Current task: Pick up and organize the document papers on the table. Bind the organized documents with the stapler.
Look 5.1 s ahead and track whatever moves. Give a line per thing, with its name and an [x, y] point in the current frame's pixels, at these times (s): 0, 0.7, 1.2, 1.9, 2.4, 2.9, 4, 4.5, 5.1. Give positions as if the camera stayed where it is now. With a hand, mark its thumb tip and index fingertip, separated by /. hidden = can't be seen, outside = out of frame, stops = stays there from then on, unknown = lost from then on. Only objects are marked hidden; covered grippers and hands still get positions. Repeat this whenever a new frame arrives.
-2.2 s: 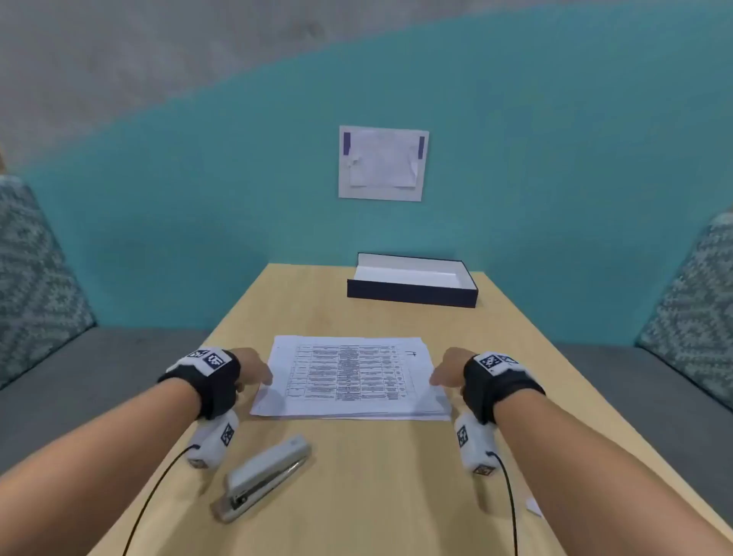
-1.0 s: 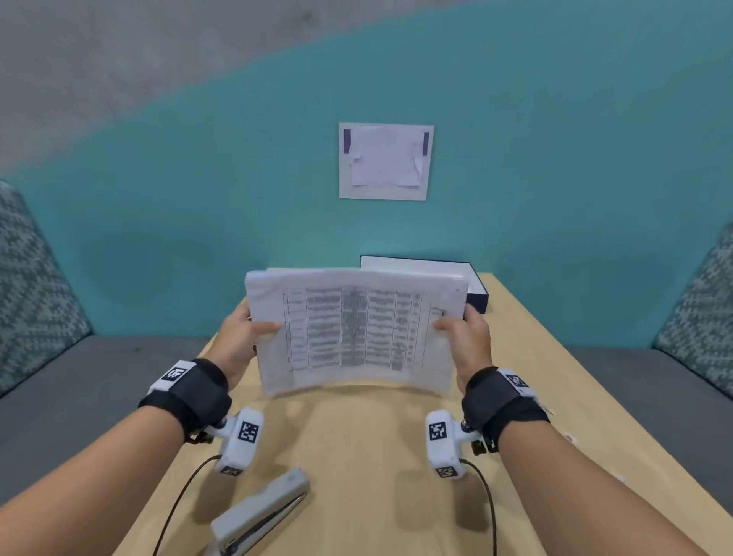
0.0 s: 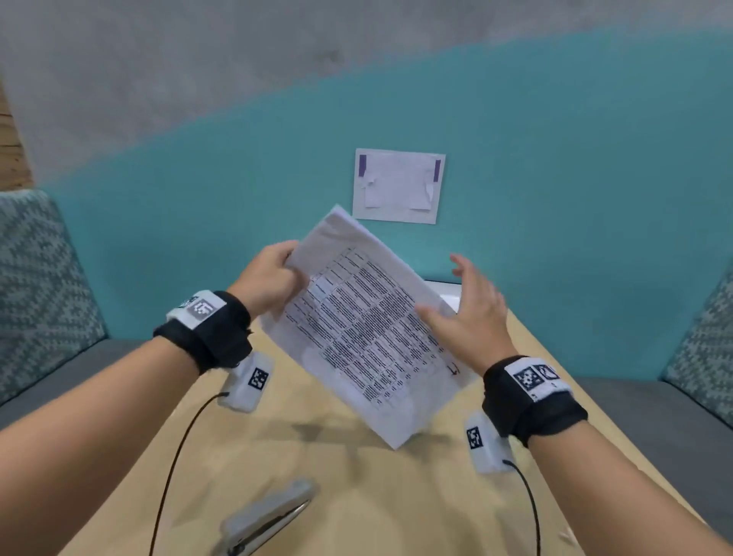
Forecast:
stack of printed papers: [366, 327] [383, 308] [382, 335] [387, 330] [384, 338] [382, 342] [318, 300] [338, 310] [395, 340]
gray stapler: [266, 518] [266, 518] [266, 518] [266, 518] [266, 518] [266, 518] [265, 520] [386, 328] [498, 210]
left hand: [298, 280]/[309, 273] [338, 285]/[340, 270] [343, 315]/[342, 296] [330, 214]/[338, 238] [324, 233]/[336, 253] [319, 235]/[327, 261] [262, 181]/[265, 211] [294, 193]/[293, 225] [387, 226]/[386, 239]
right hand: [421, 304]/[452, 260] [441, 292]/[436, 278] [424, 341]/[424, 323] [433, 318]/[431, 305] [419, 337]/[428, 321] [416, 350]/[419, 333] [303, 511]/[298, 492] [407, 306]/[394, 298] [538, 178]/[531, 167]

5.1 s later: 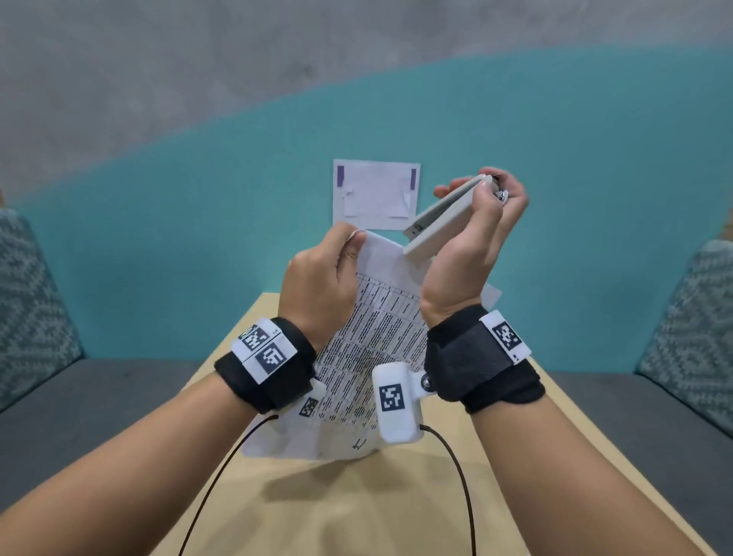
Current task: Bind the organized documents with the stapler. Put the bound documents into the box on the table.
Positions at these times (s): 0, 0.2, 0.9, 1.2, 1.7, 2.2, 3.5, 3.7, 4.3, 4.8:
stack of printed papers: [366, 344] [369, 345] [359, 349] [353, 358] [363, 350] [365, 348] [340, 335] [339, 337] [334, 320] [310, 358]
gray stapler: [451, 218] [440, 218] [449, 232] [479, 242] [496, 241] [500, 238] [398, 455] [399, 472] stops
left hand: [355, 235]/[355, 248] [365, 239]/[364, 250] [354, 221]/[351, 242] [339, 210]/[334, 241] [343, 209]/[338, 242] [343, 207]/[341, 240] [296, 198]/[290, 234] [291, 198]/[286, 233] [264, 193]/[265, 231] [248, 250]/[258, 276]
right hand: [487, 188]/[481, 178] [473, 186]/[466, 176] [472, 192]/[463, 195] [514, 197]/[497, 212] [541, 189]/[511, 215] [550, 188]/[520, 217] [400, 416]/[406, 425] [398, 436]/[401, 447] [377, 315]/[387, 292] [352, 371]/[359, 353]

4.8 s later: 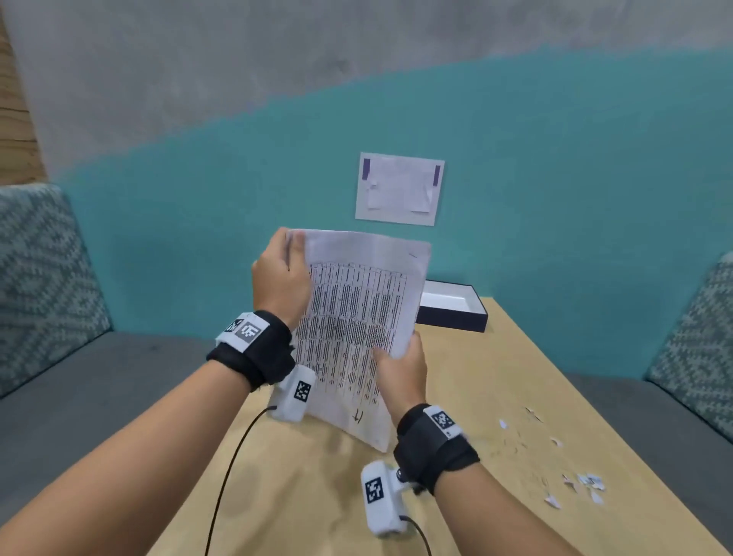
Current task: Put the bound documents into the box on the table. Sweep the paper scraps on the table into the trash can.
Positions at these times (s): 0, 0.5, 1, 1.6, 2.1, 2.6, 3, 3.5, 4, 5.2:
stack of printed papers: [349, 330] [354, 255] [399, 251] [427, 291] [421, 296] stops
shallow navy box with white interior: [450, 307] [450, 307] [450, 307] [450, 307] [450, 307] [425, 284] [423, 292] [423, 301] stops
left hand: [297, 230]/[302, 255] [255, 169]/[257, 190] [316, 209]/[331, 215] [374, 268]/[373, 271] [379, 280]/[376, 288] [389, 304]/[378, 301] [387, 304]/[380, 302] [418, 289]/[419, 290] unknown
right hand: [380, 349]/[388, 332] [438, 309]/[438, 302] [433, 309]/[428, 302] [472, 298]/[470, 299] [461, 295]/[462, 296] [465, 297]/[471, 307] [463, 318]/[469, 318] [467, 299]/[467, 300] unknown

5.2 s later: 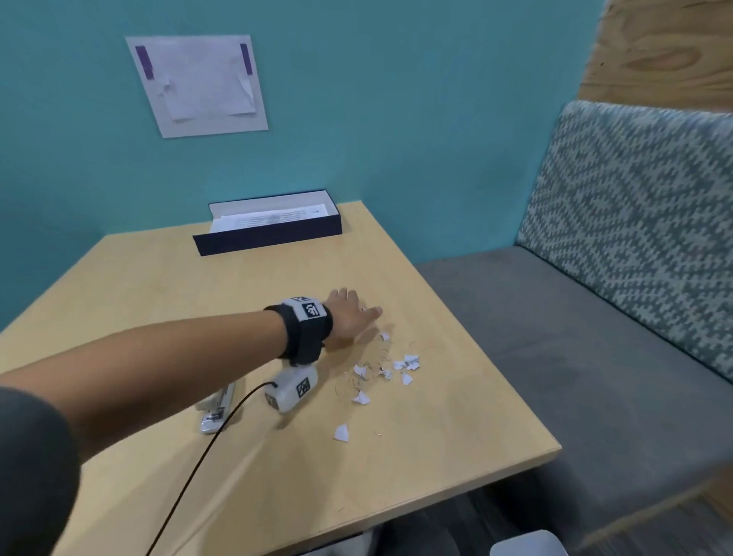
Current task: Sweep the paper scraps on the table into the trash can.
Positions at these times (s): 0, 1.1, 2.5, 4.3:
white paper scraps: [387, 371] hidden [417, 385] hidden

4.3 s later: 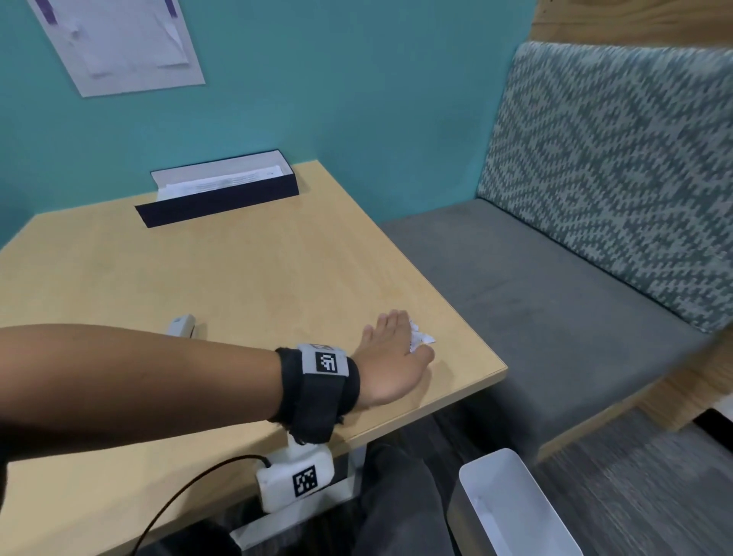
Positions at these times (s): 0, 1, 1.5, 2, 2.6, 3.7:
white trash can: [511, 510] [511, 510] [513, 479] [495, 457] outside hidden

